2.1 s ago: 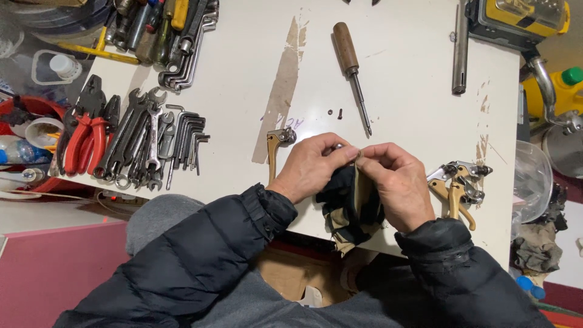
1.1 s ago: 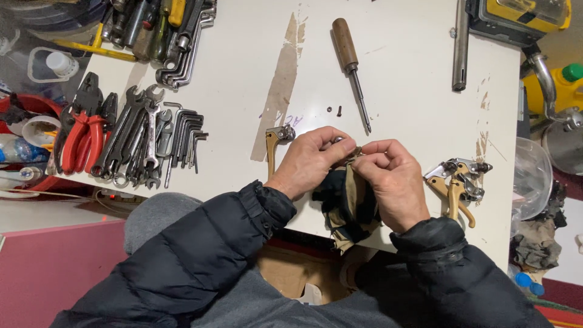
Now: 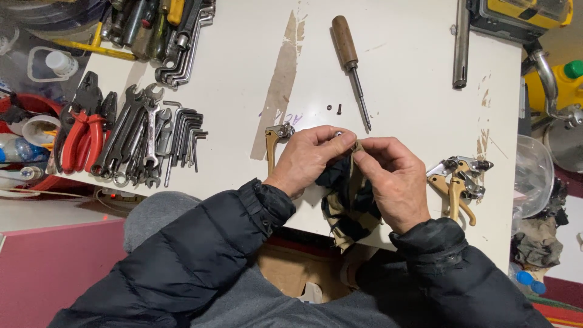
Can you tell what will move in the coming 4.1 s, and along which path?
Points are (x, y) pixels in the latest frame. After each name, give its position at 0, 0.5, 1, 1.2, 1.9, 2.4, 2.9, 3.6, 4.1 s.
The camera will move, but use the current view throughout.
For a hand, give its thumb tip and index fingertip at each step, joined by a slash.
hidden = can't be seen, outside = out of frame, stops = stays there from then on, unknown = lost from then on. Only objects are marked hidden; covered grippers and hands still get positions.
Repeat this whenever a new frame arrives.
black and tan striped cloth: (350, 196) (355, 191) (352, 197) (351, 198) (354, 195) (351, 199) (357, 193) (367, 177) (355, 193)
small silver metal clamp: (338, 135) (350, 142) (351, 144) (351, 144) (350, 139) (348, 146) (352, 140) (353, 137) hidden
left hand: (353, 134)/(353, 138) (351, 127)/(357, 140) (351, 136)/(351, 153) (351, 131)/(355, 148) (350, 125)/(354, 141) (351, 128)/(354, 149) (353, 146)/(357, 159) (345, 136)/(357, 137) (358, 154)/(367, 159)
right hand: (357, 153)/(359, 143) (373, 145)/(376, 135) (356, 150)/(361, 141) (352, 151)/(358, 142) (365, 146)/(371, 135) (354, 151)/(356, 140) (369, 144)/(371, 137) (411, 126)/(418, 119) (367, 149)/(366, 126)

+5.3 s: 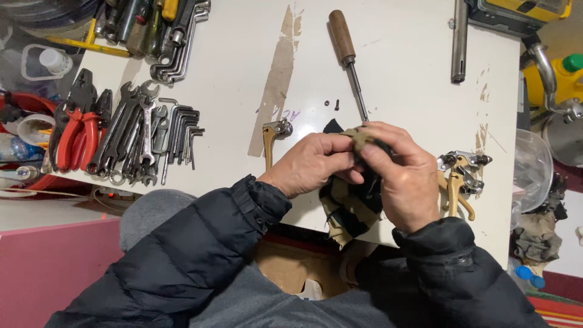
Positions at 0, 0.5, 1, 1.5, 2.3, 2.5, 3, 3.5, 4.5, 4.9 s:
black and tan striped cloth: (353, 189) (364, 182) (362, 187) (358, 187) (367, 178) (353, 188) (366, 179) (363, 186) (364, 192) (363, 192)
left hand: (357, 158)/(369, 160) (368, 157)/(376, 157) (361, 161)/(371, 165) (353, 158)/(355, 166) (354, 137)/(361, 151) (354, 139)/(360, 150) (352, 136)/(358, 151) (360, 158)/(361, 174) (360, 154)/(363, 170) (359, 152)/(362, 170)
right hand: (363, 143)/(365, 129) (391, 127)/(394, 118) (375, 139)/(375, 138) (366, 142)/(363, 136) (389, 131)/(382, 121) (369, 141)/(366, 122) (386, 130)/(379, 118) (376, 138)/(375, 134) (374, 137)/(371, 159) (376, 138)/(375, 155)

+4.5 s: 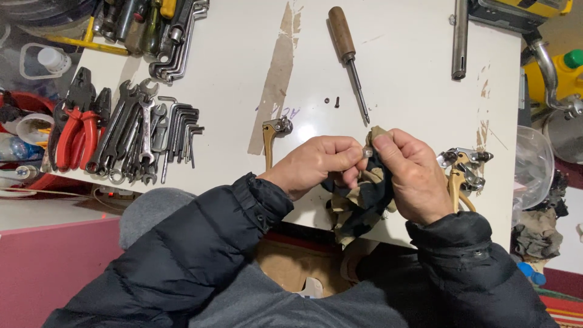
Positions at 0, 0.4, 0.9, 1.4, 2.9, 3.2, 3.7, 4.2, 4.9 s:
black and tan striped cloth: (364, 190) (364, 190) (368, 177) (363, 183) (387, 166) (371, 178) (376, 175) (364, 183) (366, 182)
small silver metal clamp: (367, 152) (366, 151) (369, 137) (365, 132) (348, 117) (358, 136) (369, 143) (364, 148) (369, 153)
left hand: (361, 151)/(364, 167) (359, 150)/(363, 167) (359, 135)/(367, 148) (356, 133)/(360, 144) (339, 120)/(346, 136) (354, 140)/(354, 157) (357, 141)/(360, 159) (359, 145)/(361, 164) (360, 150)/(363, 166)
right hand: (374, 134)/(372, 156) (377, 135)/(375, 152) (405, 119)/(385, 125) (356, 159)/(373, 136) (437, 142)/(431, 128) (384, 144)/(372, 127) (400, 140)/(402, 122) (377, 152)/(378, 130) (384, 146)/(388, 132)

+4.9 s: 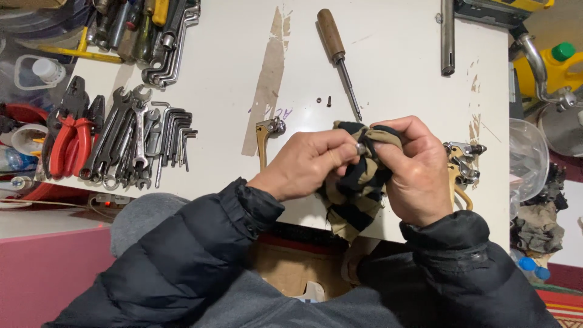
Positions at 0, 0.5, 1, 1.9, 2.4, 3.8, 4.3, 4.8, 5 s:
left hand: (351, 145)/(355, 161) (355, 151)/(365, 151) (353, 157)/(358, 154) (349, 148)/(354, 142) (348, 144)/(355, 150) (349, 144)/(353, 151) (351, 148)/(353, 153) (351, 155)/(355, 160) (349, 147)/(352, 150)
right hand: (375, 140)/(378, 127) (371, 147)/(373, 129) (376, 139)/(377, 124) (363, 145)/(367, 130) (362, 151)/(366, 132) (371, 149)/(372, 132) (369, 150)/(369, 133) (364, 152)/(367, 139) (369, 156)/(369, 138)

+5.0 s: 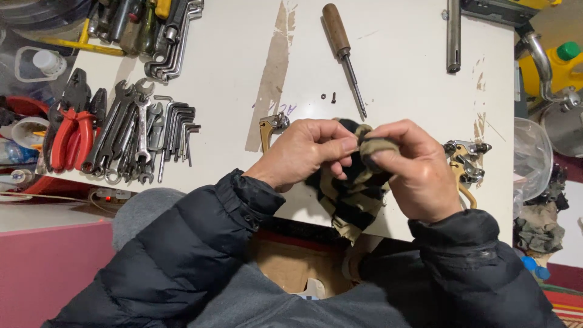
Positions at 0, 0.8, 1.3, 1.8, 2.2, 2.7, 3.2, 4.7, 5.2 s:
small silver metal clamp: (361, 154) (358, 146) (359, 149) (362, 149) (359, 137) hidden hidden (320, 135) (328, 148)
left hand: (355, 144)/(358, 147) (353, 143)/(356, 147) (354, 143)/(358, 146) (357, 145)/(361, 145) (358, 145)/(360, 130) (354, 132)/(356, 129) (346, 123)/(354, 127) (352, 136)/(353, 134) (362, 155)/(363, 150)
right hand: (375, 153)/(375, 136) (375, 156)/(381, 143) (375, 157)/(385, 143) (379, 151)/(380, 130) (371, 150)/(384, 128) (360, 153)/(370, 133) (375, 140)/(378, 124) (367, 133)/(367, 131) (371, 134)/(373, 132)

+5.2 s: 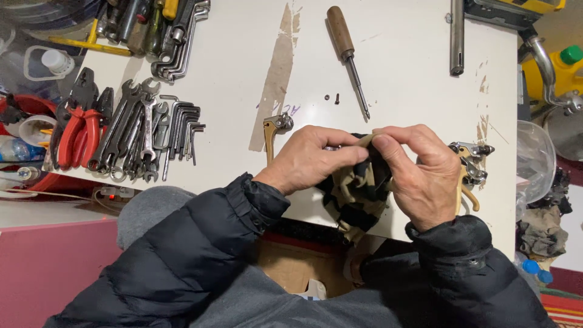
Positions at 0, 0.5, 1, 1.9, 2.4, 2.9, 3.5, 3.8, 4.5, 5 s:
small silver metal clamp: (332, 148) (325, 139) (318, 131) hidden hidden (327, 141) (327, 141) (326, 139) (336, 133) (342, 129)
left hand: (365, 154)/(367, 150) (347, 136)/(362, 132) (351, 135)/(338, 138) (356, 133)/(371, 124) (354, 130)/(366, 125) (360, 137)/(362, 144) (360, 142)/(361, 136) (353, 141)/(356, 136) (349, 132)/(357, 144) (341, 136)/(349, 126)
right hand: (375, 134)/(377, 132) (355, 166)/(361, 144) (375, 155)/(374, 143) (364, 147)/(367, 127) (389, 137)/(395, 135) (382, 139)/(387, 134) (375, 139)/(378, 134) (379, 138)/(383, 132) (365, 148)/(368, 134) (373, 148)/(371, 135)

